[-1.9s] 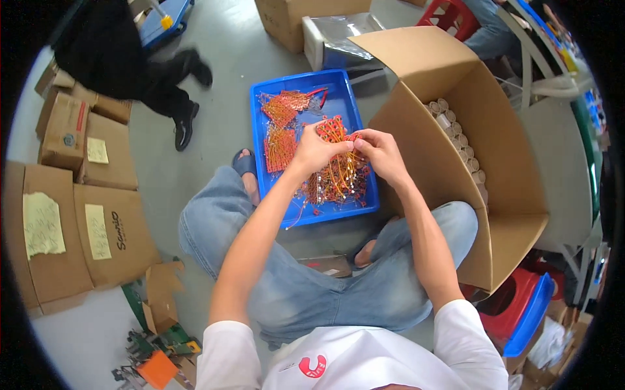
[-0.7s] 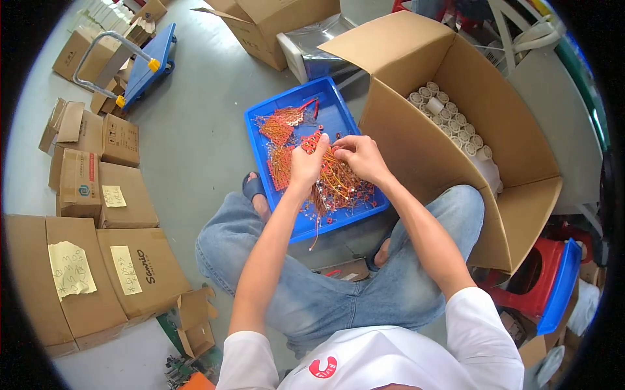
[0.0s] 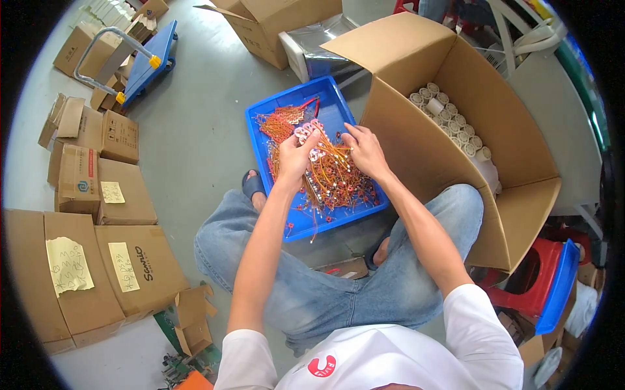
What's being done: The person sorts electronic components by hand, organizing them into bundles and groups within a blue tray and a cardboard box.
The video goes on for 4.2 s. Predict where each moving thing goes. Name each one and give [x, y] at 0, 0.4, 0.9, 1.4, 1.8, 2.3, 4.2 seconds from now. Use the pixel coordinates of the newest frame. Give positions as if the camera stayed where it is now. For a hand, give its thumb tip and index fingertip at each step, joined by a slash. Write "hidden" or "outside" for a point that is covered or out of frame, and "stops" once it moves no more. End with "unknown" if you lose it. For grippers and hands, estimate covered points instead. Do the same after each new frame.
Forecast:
red circuit board panel with orange wires: [315, 146] [331, 159] [335, 154] [340, 145] [338, 144] [343, 162] [307, 238]
left hand: [316, 132]/[318, 133] [333, 139]/[339, 146] [334, 143]/[340, 147] [341, 136]/[342, 136] [340, 136]/[343, 140] [340, 145]/[345, 151] [348, 205]/[346, 201]
right hand: [346, 133]/[348, 123] [334, 151]/[332, 139] [345, 92]/[352, 94] [361, 87]/[362, 90] [357, 89]/[364, 85] [346, 154]/[342, 143] [367, 73]/[374, 68]

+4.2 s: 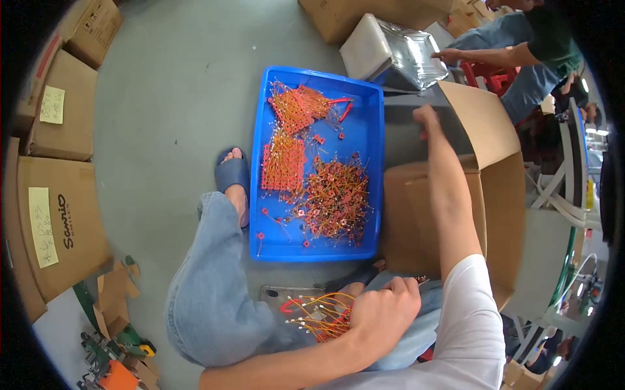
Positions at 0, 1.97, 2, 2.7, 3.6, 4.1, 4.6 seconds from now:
red circuit board panel with orange wires: [334, 314] [389, 226] [389, 226] [368, 210] [360, 213] [364, 207] [380, 220]
left hand: [397, 299]/[397, 295] [397, 231]/[387, 220] [396, 232]/[386, 221] [377, 207]/[367, 208] [371, 217]/[357, 212] [373, 212]/[363, 195] [391, 210]/[384, 200]
right hand: [417, 115]/[423, 112] [411, 224]/[407, 212] [411, 225]/[406, 213] [400, 211]/[401, 190] [399, 209]/[402, 196] [392, 212]/[394, 198] [390, 213]/[384, 209]

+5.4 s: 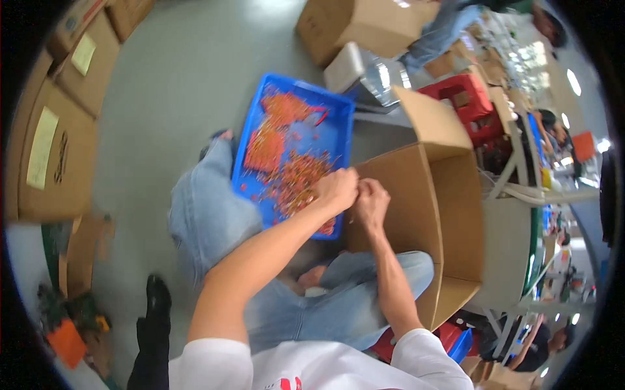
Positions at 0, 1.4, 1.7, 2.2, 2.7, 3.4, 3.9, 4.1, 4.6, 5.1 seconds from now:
red circuit board panel with orange wires: [332, 213] [332, 172] [313, 144] [286, 143] [294, 164] [351, 167] [342, 187] [338, 190] [334, 188] [340, 178]
left hand: [355, 182]/[348, 180] [338, 170]/[332, 161] [319, 138]/[315, 140] [287, 139]/[288, 146] [297, 159]/[298, 165] [353, 167]/[348, 164] [346, 181]/[344, 175] [344, 181]/[341, 177] [334, 175]/[331, 170] [344, 122]/[341, 142]
right hand: [363, 184]/[361, 181] [333, 169]/[343, 153] [357, 124]/[366, 119] [401, 132]/[403, 123] [370, 131]/[376, 132] [365, 173]/[356, 163] [349, 181]/[350, 174] [347, 180]/[349, 177] [341, 185]/[341, 178] [342, 185]/[343, 174]

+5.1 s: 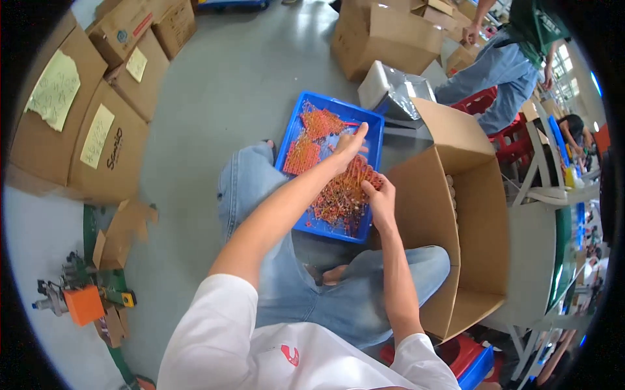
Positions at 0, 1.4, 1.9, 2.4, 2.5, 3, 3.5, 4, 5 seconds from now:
red circuit board panel with orange wires: [362, 175] [386, 175] [385, 168] [377, 171] [377, 171] [366, 166] [348, 159] [356, 169] [347, 145]
left hand: [365, 126]/[364, 145] [386, 177]/[380, 170] [389, 172]/[385, 165] [374, 181]/[371, 171] [375, 183]/[372, 172] [366, 176]/[360, 165] [355, 167]/[353, 163] [362, 174]/[356, 169] [359, 145]/[359, 146]
right hand: [364, 182]/[365, 173] [396, 177]/[394, 174] [393, 170]/[388, 166] [388, 179]/[389, 168] [385, 180]/[384, 173] [394, 176]/[395, 172] [371, 171]/[380, 162] [366, 177]/[370, 173] [388, 166]/[388, 163]

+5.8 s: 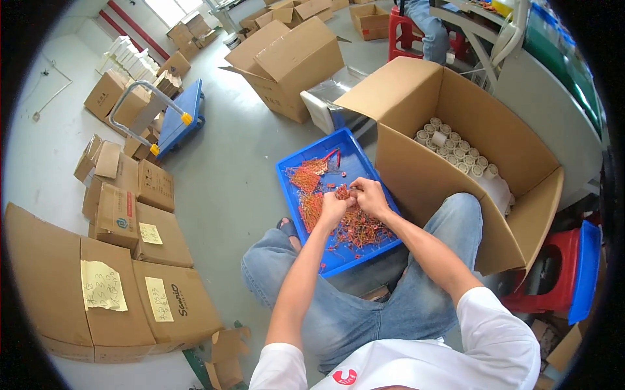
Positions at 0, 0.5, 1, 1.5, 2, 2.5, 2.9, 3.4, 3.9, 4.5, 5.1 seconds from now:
red circuit board panel with orange wires: [344, 194] [345, 194] [343, 195] [352, 194] [349, 192] [359, 197] hidden hidden hidden hidden hidden
red circuit board panel with orange wires: [310, 211] [310, 211] [310, 211] [310, 211] [310, 211] [310, 211] [310, 211] [316, 205] [323, 200] [343, 198] [352, 186]
left hand: [355, 199]/[355, 193] [354, 202]/[354, 196] [347, 194]/[342, 189] [354, 195]/[353, 196] [347, 195]/[344, 190] [357, 200]/[356, 199] [354, 218]/[345, 216] [329, 214]/[308, 219] [338, 213]/[320, 200] [349, 193]/[352, 188] [362, 196]/[343, 183]
right hand: [353, 193]/[351, 187] [356, 191]/[354, 187] [362, 190]/[354, 180] [360, 190]/[356, 184] [357, 194]/[354, 187] [361, 196]/[361, 193] [364, 212]/[368, 200] [356, 237]/[350, 219] [345, 203]/[350, 196] [352, 189]/[351, 180] [372, 174]/[372, 170]

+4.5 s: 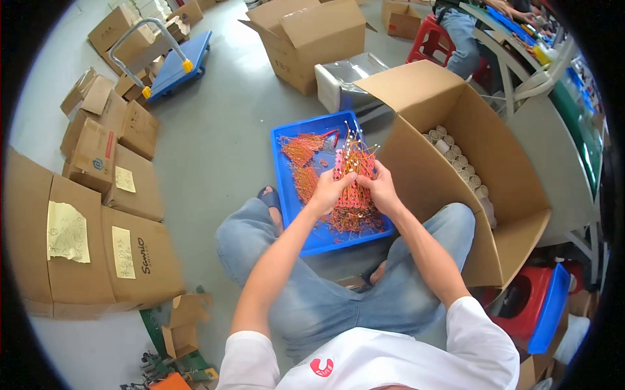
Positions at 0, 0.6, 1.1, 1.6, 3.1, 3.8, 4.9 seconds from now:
red circuit board panel with orange wires: [353, 177] [362, 168] [359, 170] [345, 172] [337, 171] [342, 178] [346, 171]
left hand: [353, 174]/[356, 170] [364, 181]/[347, 163] [358, 178]/[346, 166] [332, 177]/[327, 157] [331, 180]/[324, 163] [337, 185]/[328, 170] [342, 180]/[333, 165]
right hand: [358, 172]/[358, 162] [377, 162]/[377, 158] [374, 161]/[369, 152] [367, 170]/[362, 172] [363, 170]/[365, 157] [353, 184]/[350, 180] [353, 179]/[351, 179]

